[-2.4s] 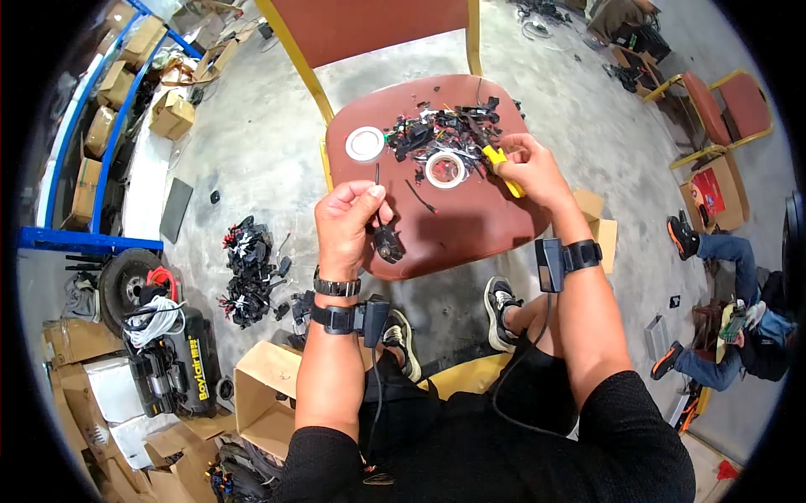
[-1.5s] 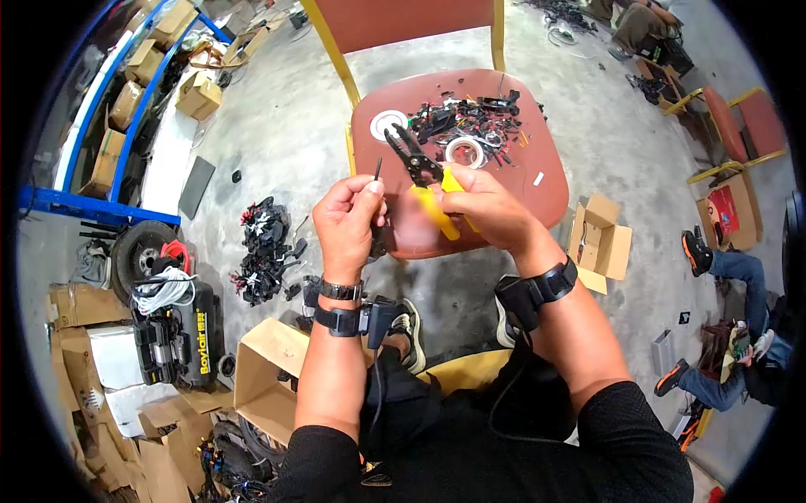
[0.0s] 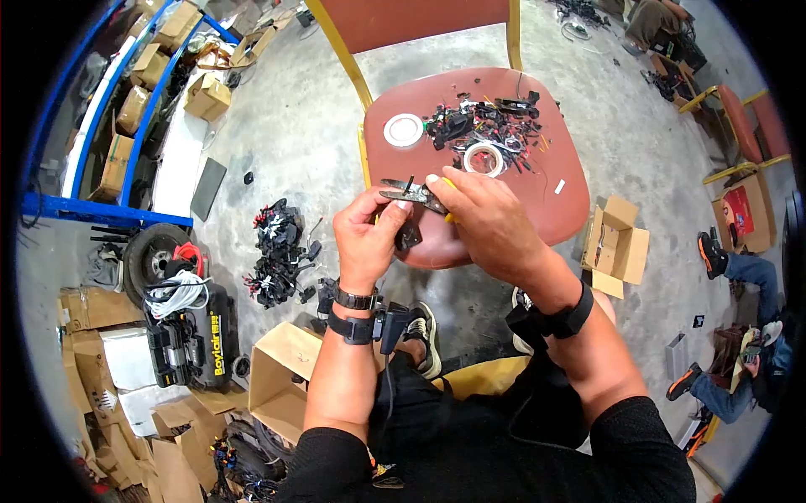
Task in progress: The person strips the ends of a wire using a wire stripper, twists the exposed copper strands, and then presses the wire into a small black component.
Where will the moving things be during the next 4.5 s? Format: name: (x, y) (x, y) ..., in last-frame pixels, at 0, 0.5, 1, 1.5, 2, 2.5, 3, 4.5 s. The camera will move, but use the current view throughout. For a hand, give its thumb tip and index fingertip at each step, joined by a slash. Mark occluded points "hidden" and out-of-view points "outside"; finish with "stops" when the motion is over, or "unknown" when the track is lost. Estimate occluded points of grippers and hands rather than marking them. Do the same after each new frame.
yellow-handled wire stripper: (433, 201) (432, 202) (438, 200) (442, 202) (440, 203) (440, 204) (438, 206) (445, 216)
small black component with wire: (408, 235) (407, 238) (410, 241) (414, 241) (414, 241) (414, 241) (412, 243) (412, 252)
left hand: (405, 201)/(406, 195) (404, 202)/(408, 198) (408, 203)/(410, 199) (412, 204)/(414, 204) stops
right hand: (457, 214)/(436, 179) (457, 216)/(437, 182) (459, 219)/(444, 185) (442, 251)/(448, 186) (449, 246)/(447, 187) (468, 222)/(446, 188) (465, 223)/(442, 190) (448, 240)/(445, 201)

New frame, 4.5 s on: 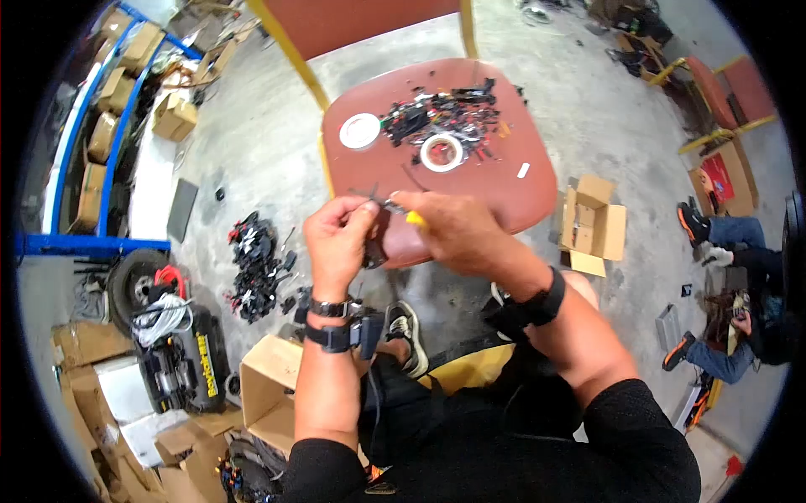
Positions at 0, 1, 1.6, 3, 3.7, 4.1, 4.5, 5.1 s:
yellow-handled wire stripper: (403, 213) (401, 197) (415, 189) (403, 227) (414, 224) (403, 220) (399, 229) (418, 218)
small black component with wire: (374, 253) (384, 235) (392, 219) (383, 269) (393, 265) (390, 264) (399, 260) (407, 249)
left hand: (370, 205)/(374, 208) (373, 196)/(377, 201) (384, 193)/(393, 199) (376, 232)/(384, 236) (383, 226)/(393, 231) (378, 228)/(387, 236) (368, 228)/(380, 231) (394, 227)/(394, 218)
right hand: (408, 237)/(402, 198) (417, 224)/(410, 183) (423, 205)/(421, 179) (418, 243)/(403, 210) (417, 242)/(402, 227) (417, 231)/(400, 199) (417, 253)/(414, 217) (417, 239)/(430, 207)

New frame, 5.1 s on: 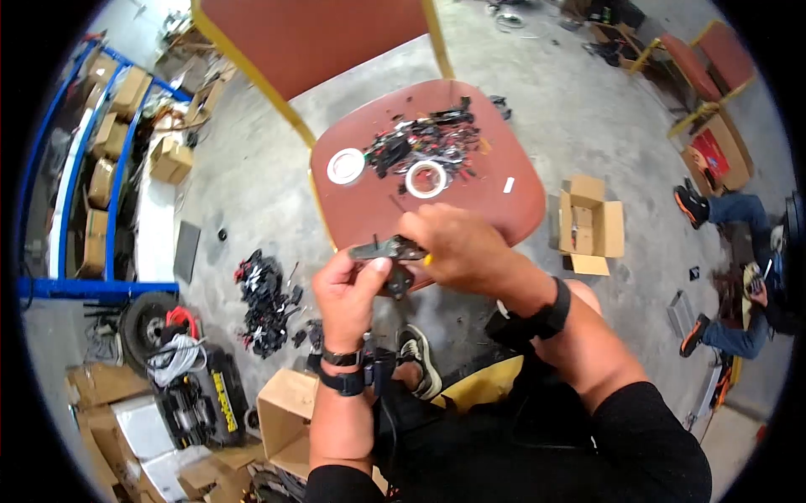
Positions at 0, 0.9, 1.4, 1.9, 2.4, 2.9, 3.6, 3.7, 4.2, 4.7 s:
yellow-handled wire stripper: (404, 249) (404, 265) (428, 292) (438, 326) (453, 364) (463, 343) (456, 295) (455, 285) (461, 246) (451, 240)
small black component with wire: (397, 280) (397, 298) (404, 326) hidden hidden hidden (333, 353) (336, 346) (441, 318) (439, 310)
left hand: (382, 261)/(381, 252) (400, 273)/(399, 271) (408, 292)/(414, 294) (426, 331)/(427, 326) (433, 381)/(430, 379) (438, 407)/(427, 403) (319, 301)/(330, 310) (322, 301)/(334, 309) (447, 269)/(451, 279) (452, 260)/(464, 265)
right hand: (406, 269)/(415, 238) (406, 286)/(393, 262) (428, 307)/(411, 280) (437, 348)/(432, 334) (449, 396)/(437, 383) (461, 420)/(458, 404) (456, 238)/(456, 253) (451, 218)/(451, 238) (451, 160)/(437, 182) (435, 159)/(414, 184)

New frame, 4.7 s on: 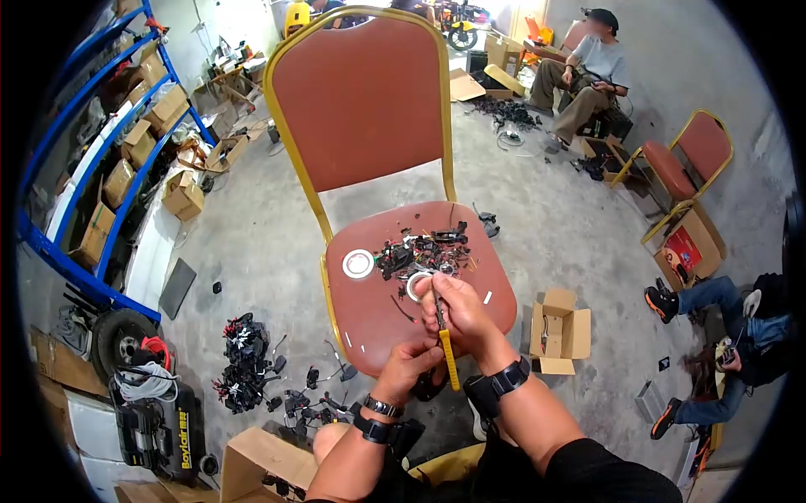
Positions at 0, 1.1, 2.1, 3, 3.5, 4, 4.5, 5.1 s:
yellow-handled wire stripper: (443, 332) (419, 293) (469, 271) (463, 285) stops
small black component with wire: (426, 385) (402, 350) (379, 339) (390, 346) (403, 316) (406, 317) (405, 318) (412, 340)
left hand: (440, 348)/(448, 353) (401, 308)/(410, 318) (364, 298)/(379, 303) (386, 312)/(398, 316) (399, 322)/(405, 322) stops
right hand: (437, 274)/(420, 289) (443, 270)/(441, 261) (478, 271)/(477, 279) (413, 294)/(410, 274) (411, 304)/(406, 282) (412, 306)/(405, 288) (413, 306)/(405, 289) (409, 307)/(405, 302)

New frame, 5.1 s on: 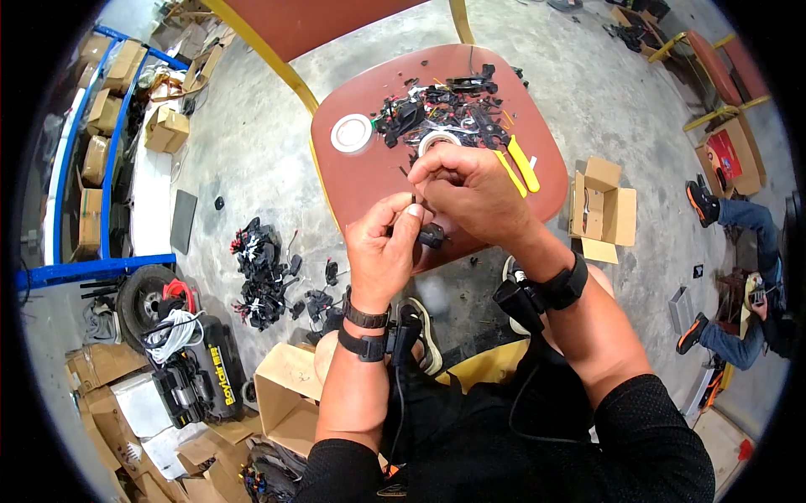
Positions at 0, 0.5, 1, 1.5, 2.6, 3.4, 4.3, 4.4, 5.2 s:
yellow-handled wire stripper: (508, 151) (508, 151) (508, 151) (508, 151) (508, 151) (508, 151) (508, 151) (499, 161) (501, 128)
small black component with wire: (431, 235) (431, 236) (432, 239) (431, 236) (414, 244) (400, 227) (385, 240) (383, 250) (384, 232)
left hand: (414, 209)/(421, 202) (412, 208)/(418, 200) (414, 211)/(420, 202) (412, 209)/(416, 199) (408, 204)/(407, 196) (387, 198)/(388, 198) (365, 218)/(362, 216) (366, 218)/(362, 216) (365, 201)/(366, 192)
right hand: (423, 187)/(416, 180) (422, 184)/(419, 185) (422, 183)/(418, 186) (420, 184)/(418, 189) (419, 198)/(413, 190) (430, 390)/(412, 392) (514, 140)/(517, 129) (510, 151)/(518, 137) (508, 124)/(508, 104)

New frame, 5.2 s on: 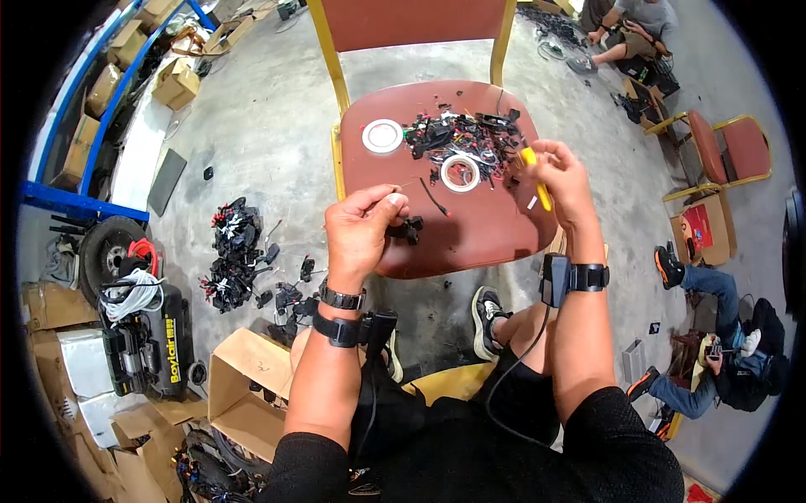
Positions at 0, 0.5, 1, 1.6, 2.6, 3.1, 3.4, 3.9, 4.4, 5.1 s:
yellow-handled wire stripper: (530, 165) (437, 187) (426, 203) (425, 203) (429, 207) stops
small black component with wire: (408, 229) (403, 215) (402, 204) (404, 209) (415, 216) (415, 217) (417, 218) (424, 220) (418, 234) (417, 240)
left hand: (399, 197)/(399, 189) (387, 188)/(389, 180) (387, 194)/(388, 185) (391, 196)/(389, 190) (399, 199)/(394, 194) (399, 200)/(394, 196) (399, 199)/(396, 195) (413, 206)/(406, 202) (421, 202)/(404, 209) (418, 204)/(403, 213)
right hand: (529, 164)/(531, 148) (443, 211)/(427, 180) (437, 227)/(419, 201) (435, 230)/(417, 197) (443, 232)/(421, 197) (445, 233)/(424, 196) (447, 232)/(427, 194) (444, 225)/(432, 195) (440, 226)/(434, 203) (438, 225)/(432, 211)

